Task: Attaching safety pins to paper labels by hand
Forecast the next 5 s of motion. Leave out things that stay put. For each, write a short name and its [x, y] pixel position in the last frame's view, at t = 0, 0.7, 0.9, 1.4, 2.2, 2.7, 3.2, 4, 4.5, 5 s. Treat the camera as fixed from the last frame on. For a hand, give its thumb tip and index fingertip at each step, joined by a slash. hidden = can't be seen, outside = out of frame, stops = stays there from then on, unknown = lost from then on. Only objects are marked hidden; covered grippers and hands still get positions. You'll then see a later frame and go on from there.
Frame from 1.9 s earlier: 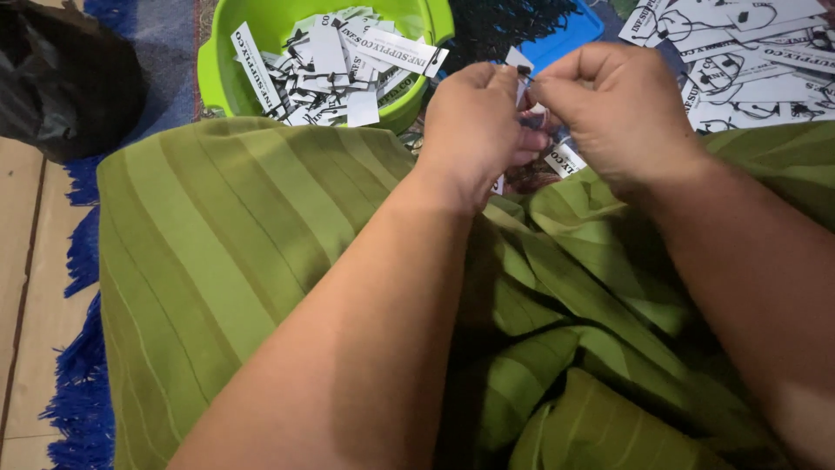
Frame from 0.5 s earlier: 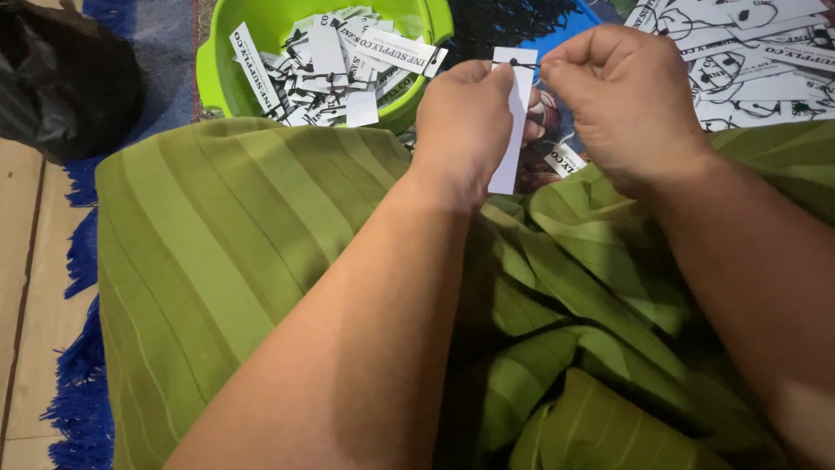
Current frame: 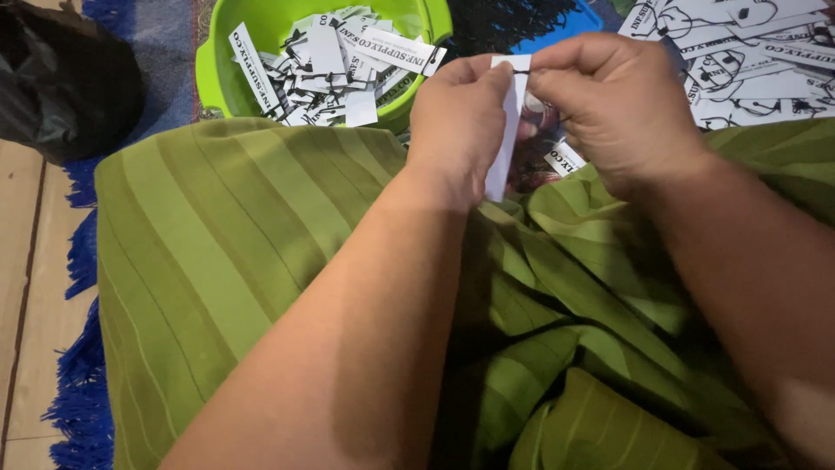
white paper label with black string: [506, 127] [506, 128] [505, 130] [512, 127] [527, 129] [508, 129] [509, 121] [520, 89] [509, 143] [512, 124]
left hand: [500, 72]/[510, 67] [491, 57]/[502, 55] [490, 59]/[503, 57] [492, 61]/[497, 59] [501, 62]/[515, 61] [491, 61]/[514, 55] [494, 62]/[512, 55] [528, 96]/[523, 92] [499, 68]/[514, 75] [510, 57]/[511, 41]
right hand: [540, 81]/[529, 70] [531, 85]/[529, 87] [536, 81]/[533, 87] [544, 71]/[546, 79] [537, 73]/[536, 79] [536, 72]/[537, 76] [528, 79]/[517, 74] [549, 70]/[565, 54] [528, 87]/[521, 68] [534, 63]/[537, 72]

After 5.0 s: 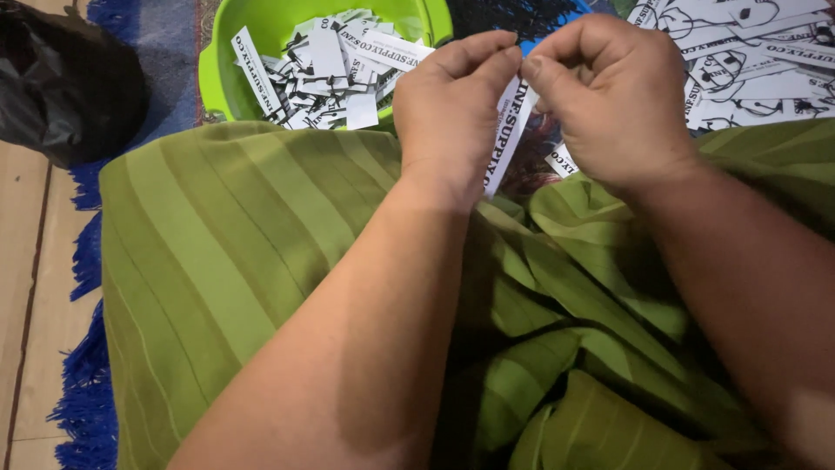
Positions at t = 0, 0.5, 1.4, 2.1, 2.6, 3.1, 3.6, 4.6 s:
white paper label with black string: [510, 125] [528, 97] [334, 25] stops
white paper label with black string: [562, 161] [562, 161] hidden [563, 76] [575, 66] [583, 61] [568, 74] [607, 74]
left hand: [508, 58]/[509, 43] [517, 102]/[503, 55] [490, 106]/[492, 106] [529, 124]/[501, 115] [483, 95]/[508, 94] [456, 90]/[470, 76] [521, 72]/[525, 97] [403, 60]/[363, 29]
right hand: [532, 64]/[535, 73] [555, 64]/[556, 71] [552, 190]/[566, 178] [614, 55]/[610, 49] [631, 55]/[619, 54] [642, 53]/[626, 55] [620, 59]/[605, 55] [656, 77]/[659, 61]

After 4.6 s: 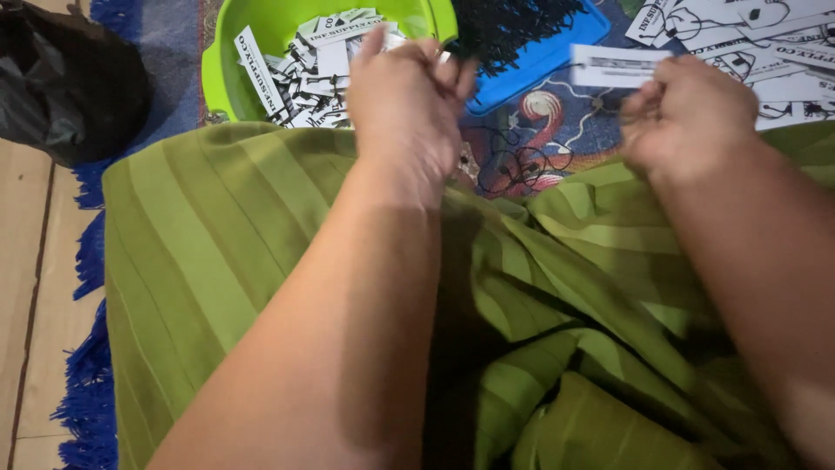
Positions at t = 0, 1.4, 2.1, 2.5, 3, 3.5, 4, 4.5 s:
white paper label with black string: [621, 67] [546, 88] [567, 94] [582, 109] [580, 92] [586, 115] [586, 116] [585, 107]
left hand: [412, 53]/[371, 21] [523, 37]/[540, 59] [523, 35]/[536, 50] [546, 18]/[537, 72] [529, 63]/[534, 74] [537, 66]/[543, 83] [543, 85]/[554, 89] [536, 58]/[545, 64]
right hand: [672, 70]/[676, 53] [563, 62]/[531, 68] [574, 64]/[545, 74] [583, 49]/[530, 97] [585, 50]/[560, 65] [591, 80]/[570, 73] [593, 64]/[581, 58] [585, 56]/[579, 54]

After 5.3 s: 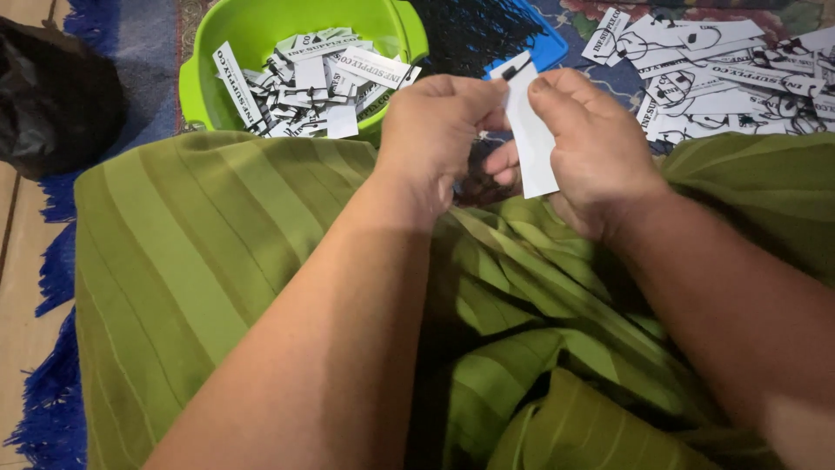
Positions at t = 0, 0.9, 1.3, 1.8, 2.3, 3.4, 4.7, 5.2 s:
white paper label with black string: [530, 127] [523, 110] [528, 120] [525, 122] [549, 131] [485, 177] [512, 118] [526, 131]
left hand: [492, 86]/[500, 96] [490, 89]/[501, 96] [489, 85]/[496, 95] [475, 75]/[486, 82] [514, 78]/[530, 82] [501, 97]/[489, 133] [520, 128]/[511, 118] [516, 118]/[529, 104]
right hand: [538, 88]/[512, 88] [518, 140]/[530, 71] [538, 106]/[505, 98] [529, 103]/[505, 100] [542, 110]/[534, 150] [511, 131]/[514, 130] [533, 110]/[525, 110] [554, 101]/[551, 100]

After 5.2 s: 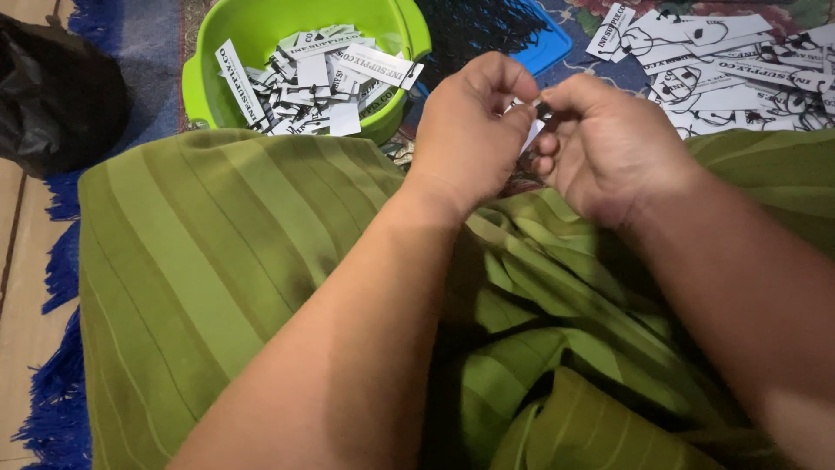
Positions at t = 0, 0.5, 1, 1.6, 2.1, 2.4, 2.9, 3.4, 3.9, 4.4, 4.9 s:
white paper label with black string: [527, 131] [502, 157] [492, 164] [491, 164] [524, 128] [424, 49] [260, 78] stops
bunch of white paper labels: hidden hidden hidden hidden hidden hidden hidden [683, 99] [666, 104] [654, 95] [607, 106]
left hand: [517, 117]/[529, 103] [503, 108]/[522, 83] [505, 87]/[506, 94] [478, 83]/[483, 84] [503, 124]/[488, 102] [421, 73]/[397, 60] [484, 154]/[494, 149] [510, 153]/[506, 156] [506, 150]/[496, 156] [510, 150]/[501, 161] [521, 154]/[505, 163]
right hand: [554, 101]/[552, 100] [546, 91]/[540, 79] [537, 95]/[531, 97] [502, 127]/[494, 125] [549, 112]/[547, 99] [548, 109]/[544, 86] [464, 197]/[463, 183] [564, 153]/[587, 146] [681, 119]/[674, 128] [668, 110]/[655, 121] [602, 130]/[601, 155]

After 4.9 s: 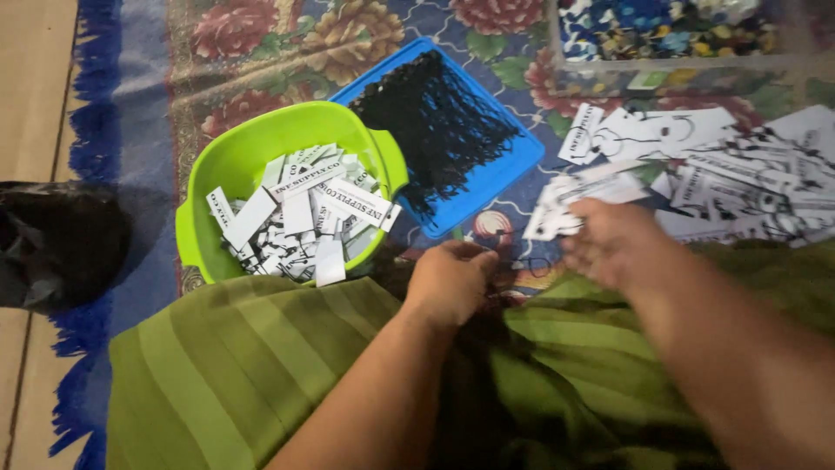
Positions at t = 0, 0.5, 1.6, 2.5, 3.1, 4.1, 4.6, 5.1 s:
bunch of white paper labels: [583, 198] [524, 265] [540, 385] stops
white paper label with black string: hidden hidden [471, 236] [456, 218] [500, 237] [492, 264] [516, 227] [509, 237]
left hand: [504, 260]/[492, 258] [498, 261]/[487, 261] [449, 216]/[445, 204] [457, 223]/[451, 202] [485, 254]/[495, 239] [493, 234]/[503, 230] [501, 245]/[510, 222] [522, 248]/[507, 211]
right hand: [585, 207]/[587, 227] [511, 271]/[533, 277] [495, 274]/[503, 225] [532, 236]/[524, 224] [512, 267]/[502, 266] [539, 238]/[538, 236] [528, 238]/[524, 234] [532, 228]/[534, 237]

